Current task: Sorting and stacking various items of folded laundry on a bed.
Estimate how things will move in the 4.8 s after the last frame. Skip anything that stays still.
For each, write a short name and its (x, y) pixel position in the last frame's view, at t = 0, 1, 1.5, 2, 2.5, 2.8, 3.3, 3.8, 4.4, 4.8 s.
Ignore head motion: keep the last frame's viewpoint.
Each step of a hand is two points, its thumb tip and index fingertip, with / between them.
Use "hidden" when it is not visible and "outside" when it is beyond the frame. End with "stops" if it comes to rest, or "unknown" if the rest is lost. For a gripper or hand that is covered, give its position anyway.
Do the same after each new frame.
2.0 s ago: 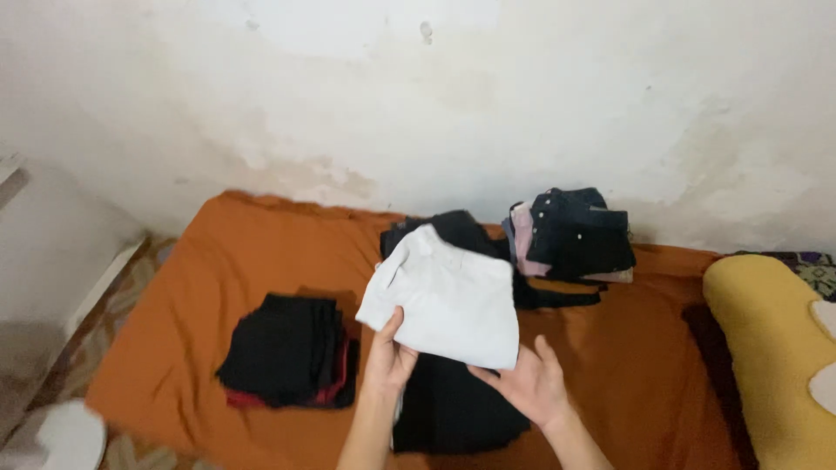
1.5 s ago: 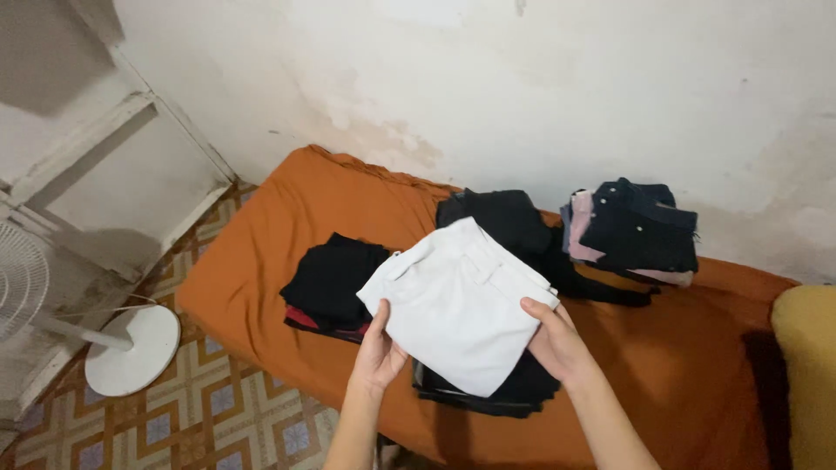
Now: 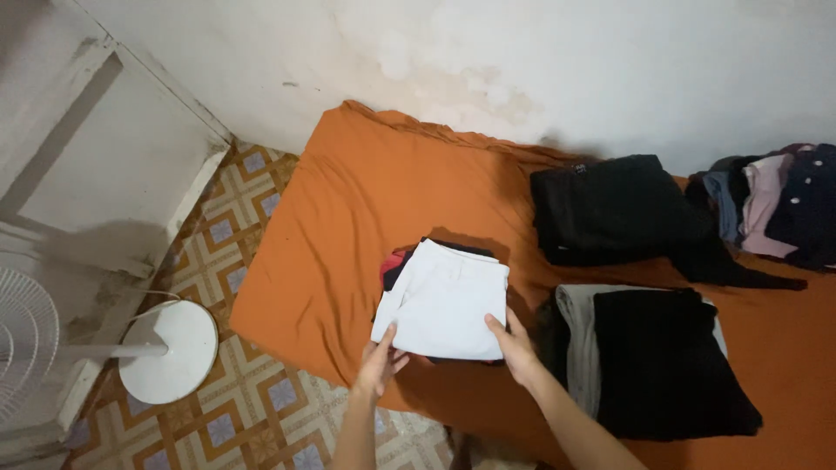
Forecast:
white folded shorts: (444, 303) (443, 297) (450, 295) (436, 300) (395, 304) stops
black shorts with waistband label: (611, 202) (611, 202) (611, 202) (611, 202) (611, 202) (613, 188) (663, 180) (539, 275) (436, 304) (444, 287)
left hand: (391, 326)/(397, 324) (425, 320)/(434, 312) (423, 309)/(412, 281) (445, 311)/(428, 278) (545, 286)/(527, 255) (563, 278)/(550, 260) (551, 229)/(566, 241) (479, 273)/(482, 264) (398, 308)/(408, 278) (401, 294)/(401, 270)
right hand: (487, 317)/(491, 303) (490, 301)/(498, 292) (493, 310)/(485, 283) (521, 283)/(522, 260) (639, 230)/(638, 238) (636, 205)/(631, 216) (679, 177)/(657, 182) (627, 275)/(588, 266) (481, 294)/(476, 287) (497, 278)/(488, 275)

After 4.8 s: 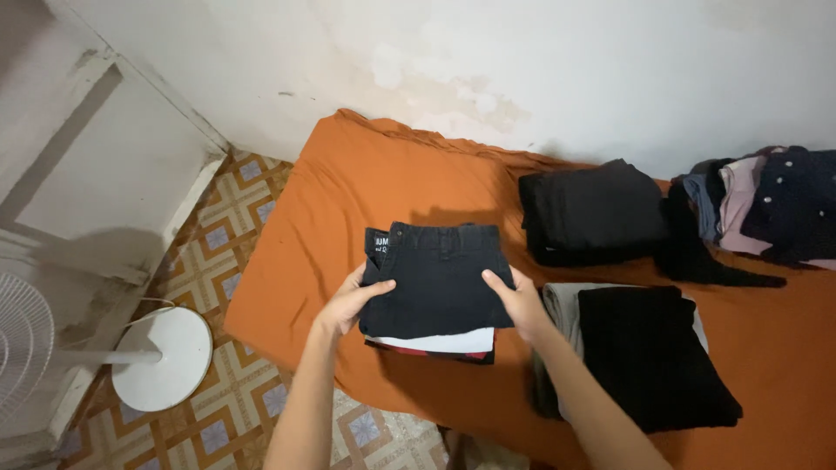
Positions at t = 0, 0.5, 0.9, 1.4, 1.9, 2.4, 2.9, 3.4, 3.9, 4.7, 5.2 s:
black shorts with waistband label: (435, 279) (436, 292) (433, 285) (442, 287) (467, 290) stops
dark gray folded pants: (598, 208) (598, 208) (598, 208) (598, 208) (598, 208) (598, 208) (640, 192) (731, 257) (670, 335) (647, 358) (650, 352)
left hand: (394, 286)/(394, 265) (393, 279)/(373, 258) (416, 282)/(401, 249) (439, 300)/(436, 262) (483, 275)/(474, 246) (573, 221)/(531, 235) (588, 204)/(573, 202) (655, 253)/(628, 255) (612, 347)/(581, 320) (599, 368)/(570, 352) (651, 360)/(656, 321)
right hand: (486, 273)/(478, 271) (484, 285)/(498, 285) (456, 303)/(457, 274) (460, 308)/(466, 277) (560, 252)/(570, 230) (648, 225)/(639, 240) (673, 203)/(649, 207) (773, 275)/(738, 253) (731, 370)/(713, 340) (709, 388)/(708, 385) (664, 337)/(666, 305)

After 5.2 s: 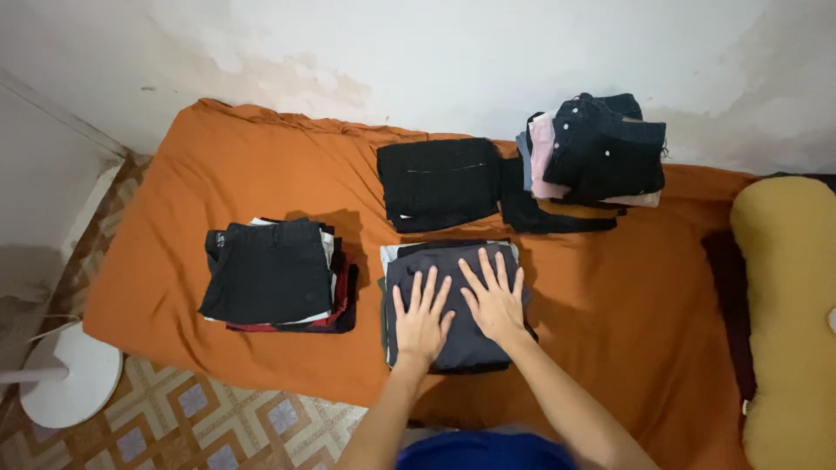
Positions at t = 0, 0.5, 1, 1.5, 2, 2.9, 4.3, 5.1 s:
black folded pants with zippers: (439, 181) (439, 181) (439, 181) (437, 168) (424, 117) (463, 304) (477, 321) (477, 321)
left hand: (453, 314)/(448, 278) (450, 314)/(443, 275) (434, 260)/(420, 229) (381, 261)/(370, 244) (383, 262)/(379, 255) (410, 306)/(407, 286) (440, 304)/(426, 287) (471, 315)/(460, 274)
right hand: (464, 291)/(462, 262) (458, 296)/(458, 266) (472, 212)/(481, 218) (466, 198)/(468, 216) (464, 143)/(457, 153) (520, 331)/(548, 321) (466, 308)/(460, 277) (477, 269)/(475, 255)

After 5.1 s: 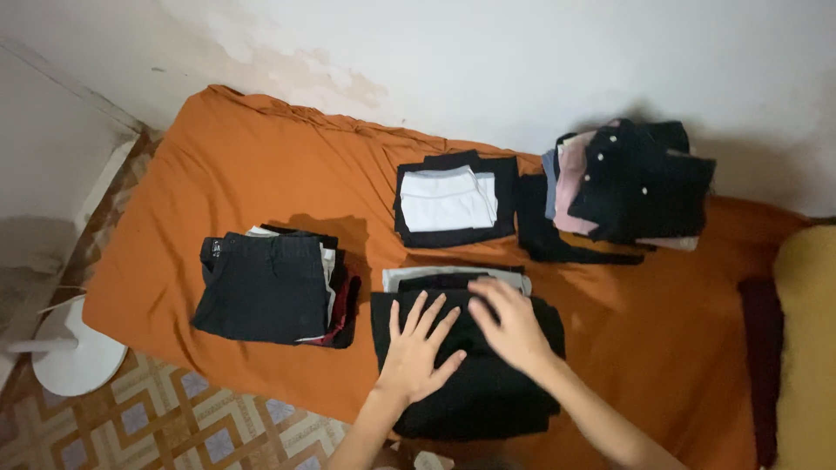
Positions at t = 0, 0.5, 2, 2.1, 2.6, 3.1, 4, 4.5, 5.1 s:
white shorts with gray trim: (447, 200) (447, 200) (254, 280) (262, 283) (291, 294) (256, 291) stops
black folded garment with wide waistband: (457, 235) (457, 235) (457, 235) (457, 235) (457, 235) (457, 235) (464, 206) (470, 191) (470, 203)
left hand: (462, 353)/(455, 307) (435, 270)/(431, 249) (228, 288)/(242, 271) (235, 288)/(247, 273) (272, 298)/(239, 294) (327, 263)/(309, 245) (410, 242)/(404, 239) (405, 246)/(404, 245) (450, 342)/(444, 336)
right hand: (474, 303)/(473, 286) (466, 232)/(460, 238) (324, 302)/(323, 281) (331, 303)/(333, 287) (358, 301)/(369, 290) (422, 250)/(421, 242) (496, 232)/(502, 243) (488, 202)/(494, 200) (500, 199)/(506, 196)

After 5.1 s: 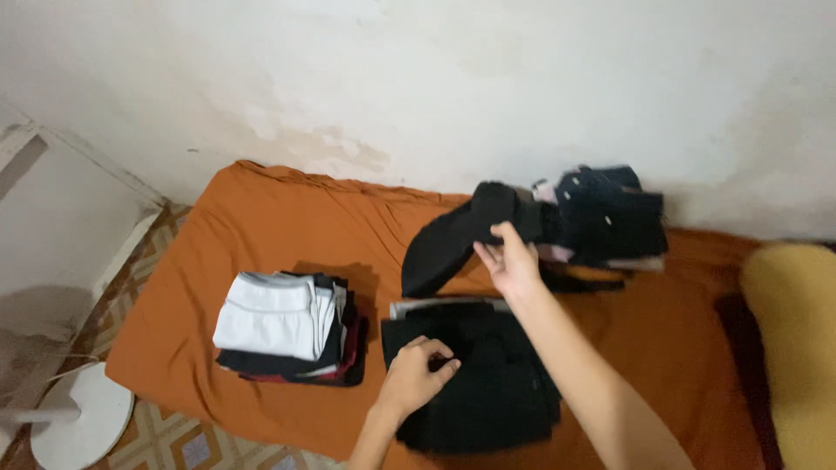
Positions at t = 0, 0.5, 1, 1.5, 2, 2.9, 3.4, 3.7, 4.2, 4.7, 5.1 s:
black folded garment with wide waistband: (468, 235) (477, 322) (476, 381) (463, 371) (464, 383) stops
dark denim shorts with metal buttons: (610, 218) (610, 218) (610, 218) (610, 218) (610, 218) (610, 218) (610, 218) (603, 221) (642, 191) (497, 398) (466, 451)
left hand: (455, 364)/(450, 360) (359, 334)/(412, 333) (406, 375)/(401, 356) (429, 388)/(385, 355) (460, 453)/(473, 385) (484, 394)/(479, 351) (546, 307)/(538, 287) (537, 299)/(534, 290) (517, 285)/(541, 292) (383, 347)/(427, 334) (354, 344)/(392, 333)
right hand: (495, 231)/(501, 229) (539, 343)/(529, 330) (542, 405)/(562, 385) (515, 371)/(527, 353) (477, 391)/(474, 353) (554, 322)/(551, 302) (607, 259)/(594, 269) (602, 236)/(592, 257) (613, 200)/(582, 204) (532, 352)/(517, 326) (504, 348)/(519, 317)

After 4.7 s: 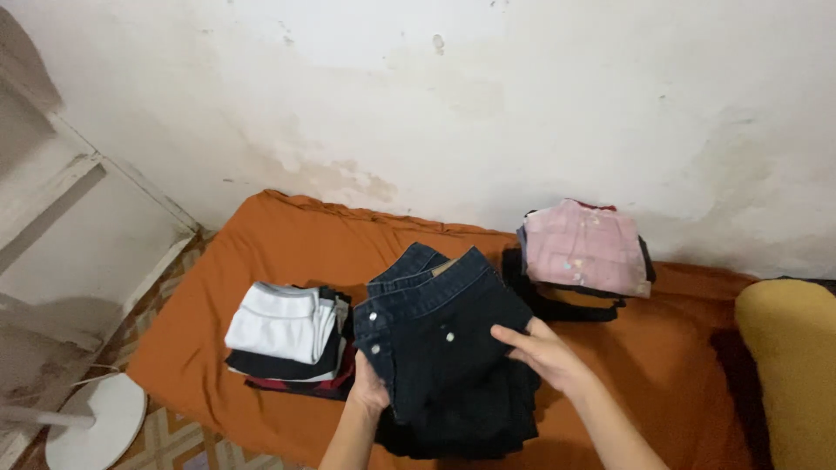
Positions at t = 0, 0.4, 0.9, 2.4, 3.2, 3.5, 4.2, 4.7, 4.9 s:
dark denim shorts with metal buttons: (441, 333) (403, 355) (373, 291) (522, 178) (426, 253) (415, 234) (442, 277) (435, 274) (426, 287)
left hand: (371, 327)/(411, 321) (346, 323)/(380, 316) (375, 205)/(394, 236) (503, 286)/(526, 211) (435, 176)/(429, 152) (454, 173)/(434, 150) (380, 261)/(446, 291) (408, 308)/(424, 298) (379, 284)/(409, 299)
right hand: (496, 331)/(489, 314) (464, 315)/(478, 290) (466, 242)/(474, 219) (550, 64)/(559, 54) (463, 226)/(472, 208) (444, 256)/(471, 202) (544, 200)/(529, 193) (504, 200)/(498, 199) (498, 204)/(496, 212)

